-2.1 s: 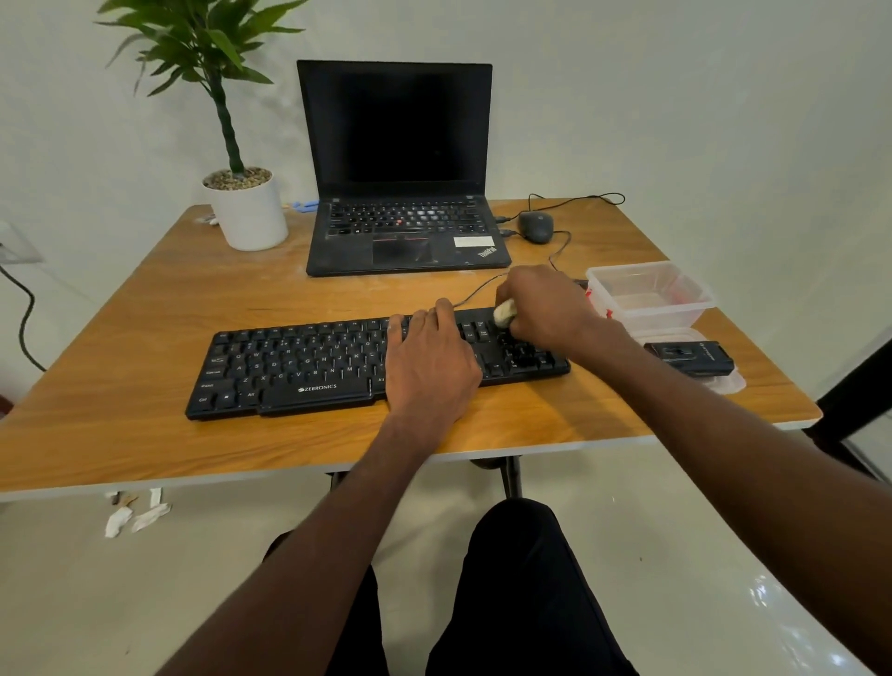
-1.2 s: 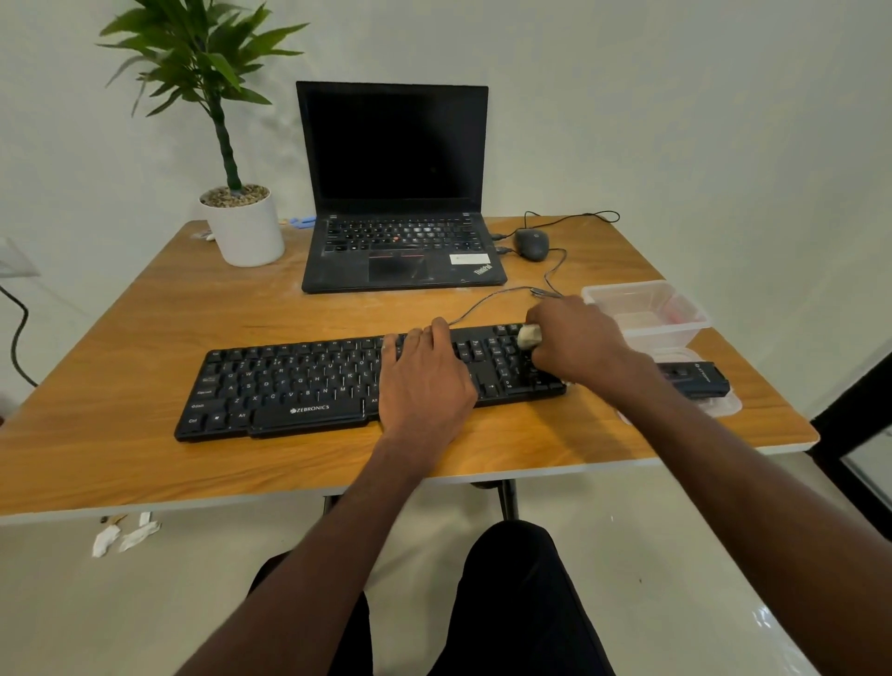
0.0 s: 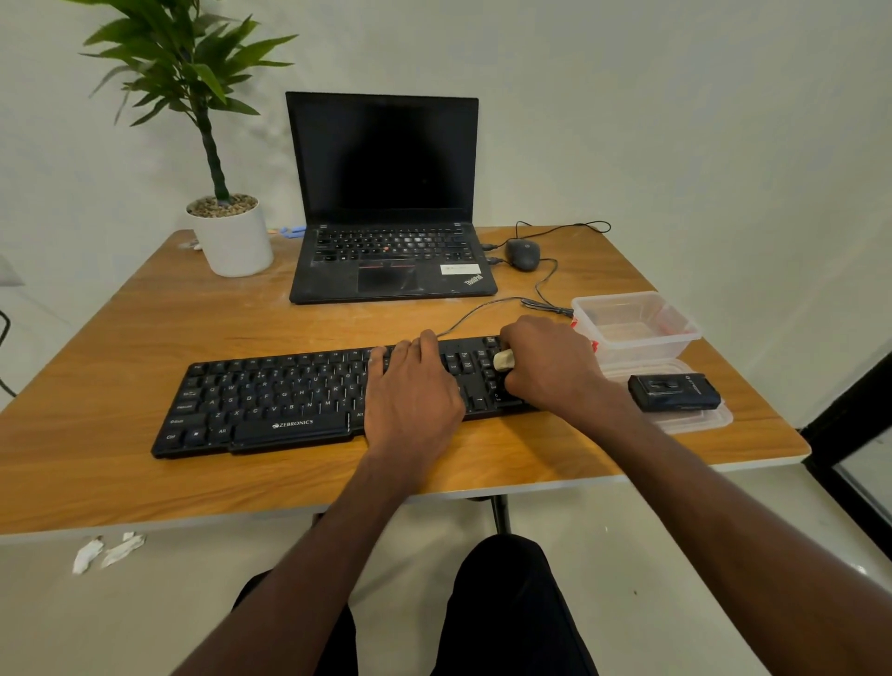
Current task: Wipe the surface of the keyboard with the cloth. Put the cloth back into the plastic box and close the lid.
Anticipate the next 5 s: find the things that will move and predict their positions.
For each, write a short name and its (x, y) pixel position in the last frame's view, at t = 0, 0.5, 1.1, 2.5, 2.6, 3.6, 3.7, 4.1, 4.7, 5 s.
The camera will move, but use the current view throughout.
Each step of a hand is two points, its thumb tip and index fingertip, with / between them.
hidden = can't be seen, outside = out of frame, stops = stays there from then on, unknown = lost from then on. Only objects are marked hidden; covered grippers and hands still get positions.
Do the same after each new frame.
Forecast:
beige cloth: (505, 360) (503, 361) (502, 361) (534, 376) (532, 372) (634, 310) (642, 302) (637, 322) (651, 330) (651, 330)
left hand: (440, 367)/(428, 337) (442, 369)/(429, 340) (440, 369)/(428, 341) (452, 353)/(442, 334) (461, 351)/(458, 339) (596, 311)/(582, 299) (606, 297)/(590, 284) (618, 298)/(612, 299) (618, 377)/(607, 347) (616, 374)/(602, 336)
right hand: (505, 376)/(506, 349) (504, 378)/(505, 346) (501, 378)/(504, 347) (538, 365)/(542, 344) (544, 367)/(540, 344) (683, 301)/(682, 291) (689, 296)/(686, 284) (674, 310)/(664, 295) (674, 415)/(662, 370) (671, 418)/(658, 370)

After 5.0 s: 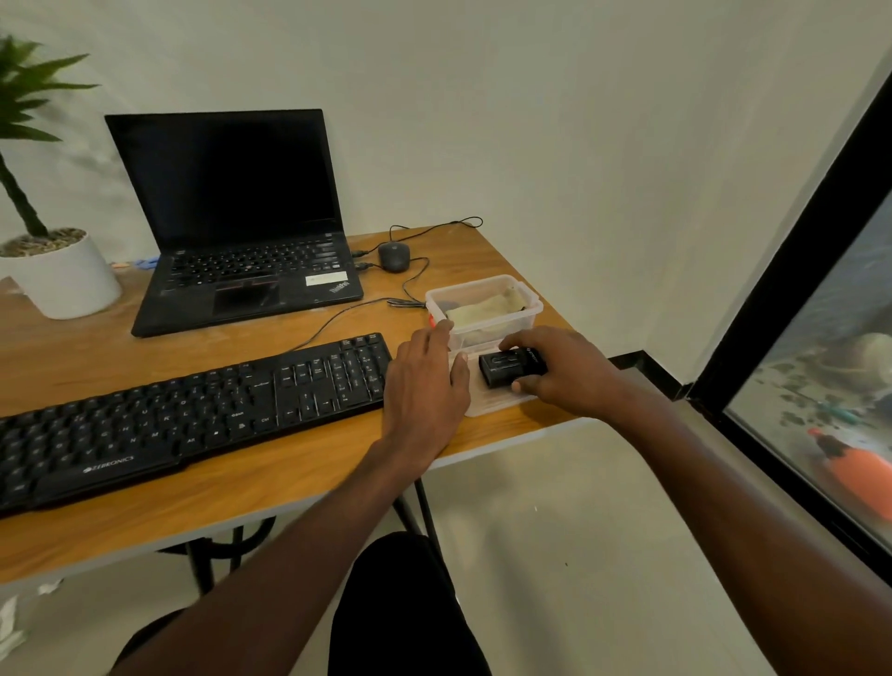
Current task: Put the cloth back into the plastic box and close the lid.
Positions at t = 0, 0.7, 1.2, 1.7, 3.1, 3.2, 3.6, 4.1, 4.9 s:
black keyboard: (170, 421) (170, 421) (170, 421) (170, 421) (218, 349) (219, 347) (208, 352) stops
beige cloth: (484, 309) (464, 314) (488, 287) (474, 355) (524, 343) (524, 343) (524, 343) (502, 346) (470, 300)
left hand: (459, 356)/(445, 322) (460, 333)/(448, 307) (461, 333)/(443, 296) (447, 337)/(448, 302) (127, 381)/(51, 373) (129, 379)/(58, 376) (253, 349)/(249, 347) (477, 332)/(453, 345) (460, 294)/(441, 289)
right hand: (515, 389)/(501, 346) (467, 323)/(481, 299) (488, 300)/(492, 288) (474, 370)/(484, 343) (304, 360)/(335, 319) (304, 361)/(334, 323) (413, 284)/(412, 270) (528, 329)/(538, 339) (514, 292)/(502, 283)

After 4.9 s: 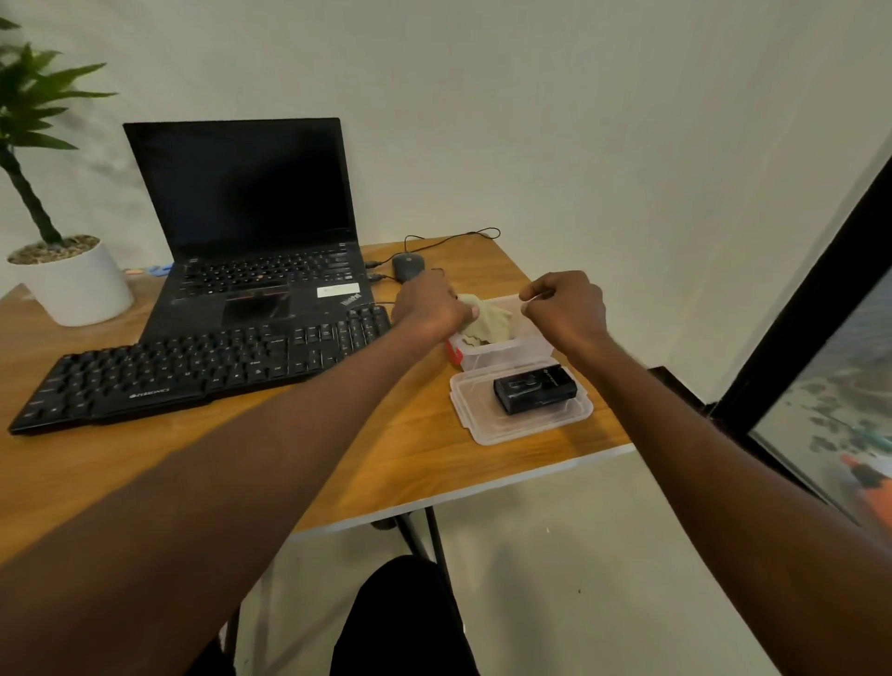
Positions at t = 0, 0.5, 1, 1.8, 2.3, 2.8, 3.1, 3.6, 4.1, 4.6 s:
beige cloth: (486, 321) (498, 328) (489, 345) (489, 345) hidden hidden hidden hidden hidden hidden
small black rectangular device: (535, 389) (531, 389) (526, 311) (489, 327) stops
clear plastic lid: (520, 401) (520, 401) (520, 401) (520, 401) (546, 390) (504, 303) (501, 318) stops
left hand: (476, 311)/(455, 305) (476, 310)/(481, 317) (451, 305)/(453, 282) (425, 334)/(425, 335) (469, 386)/(474, 384) (445, 349)/(443, 322) (460, 350)/(452, 329) (449, 326)/(436, 323) (456, 332)/(442, 324) (459, 334)/(437, 326)
right hand: (533, 311)/(520, 302) (537, 402)/(522, 360) (526, 335)/(524, 294) (539, 313)/(529, 296) (619, 363)/(603, 356) (579, 314)/(561, 286) (562, 318)/(560, 302) (551, 323)/(540, 301) (516, 334)/(533, 305) (511, 334)/(543, 302)

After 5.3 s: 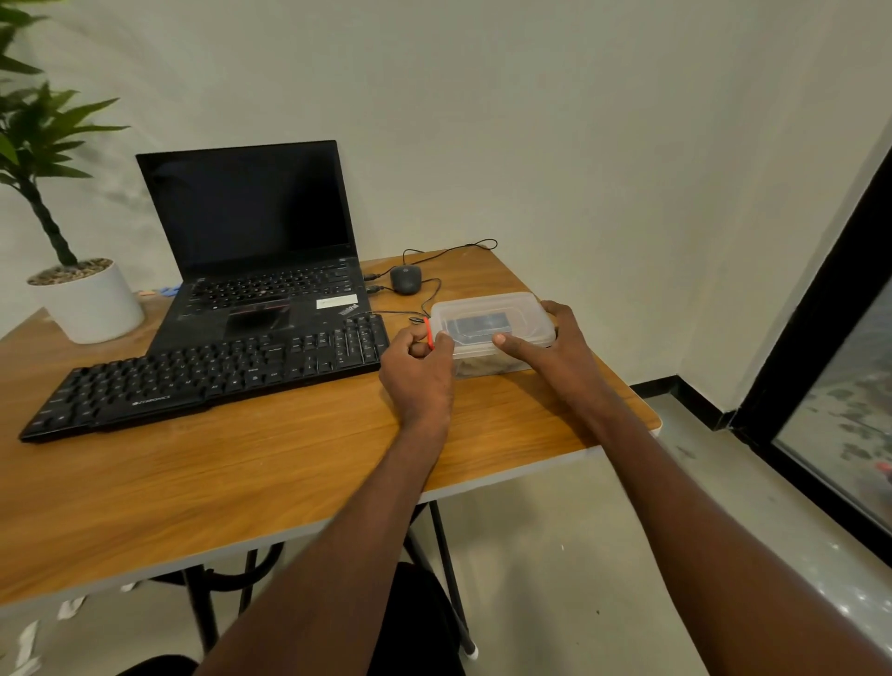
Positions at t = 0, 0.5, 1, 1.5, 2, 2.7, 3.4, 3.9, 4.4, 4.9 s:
small black rectangular device: (478, 328) (478, 328) (473, 332) (475, 335) (475, 335) (475, 335) (475, 335) (475, 335) (468, 279) (464, 265)
clear plastic lid: (491, 322) (486, 322) (485, 323) (482, 328) (485, 328) (488, 328) (482, 330) (482, 330) (481, 273) (470, 261)
clear plastic box with red clips: (491, 342) (486, 344) (487, 345) (484, 349) (487, 349) (490, 349) (486, 351) (484, 351) (480, 290) (470, 274)
left hand: (441, 338)/(441, 336) (430, 328)/(441, 338) (431, 331)/(421, 323) (433, 333)/(426, 328) (435, 332)/(428, 329) (437, 332)/(426, 326) (435, 332)/(426, 328) (437, 333)/(428, 328) (444, 294)/(429, 270) (443, 277)/(433, 270)
right hand: (498, 338)/(537, 301) (494, 339)/(539, 301) (525, 323)/(559, 300) (536, 329)/(561, 304) (538, 332)/(561, 305) (544, 316)/(543, 321) (537, 316)/(541, 319) (541, 313)/(539, 324) (519, 279)/(535, 256) (506, 257)/(523, 246)

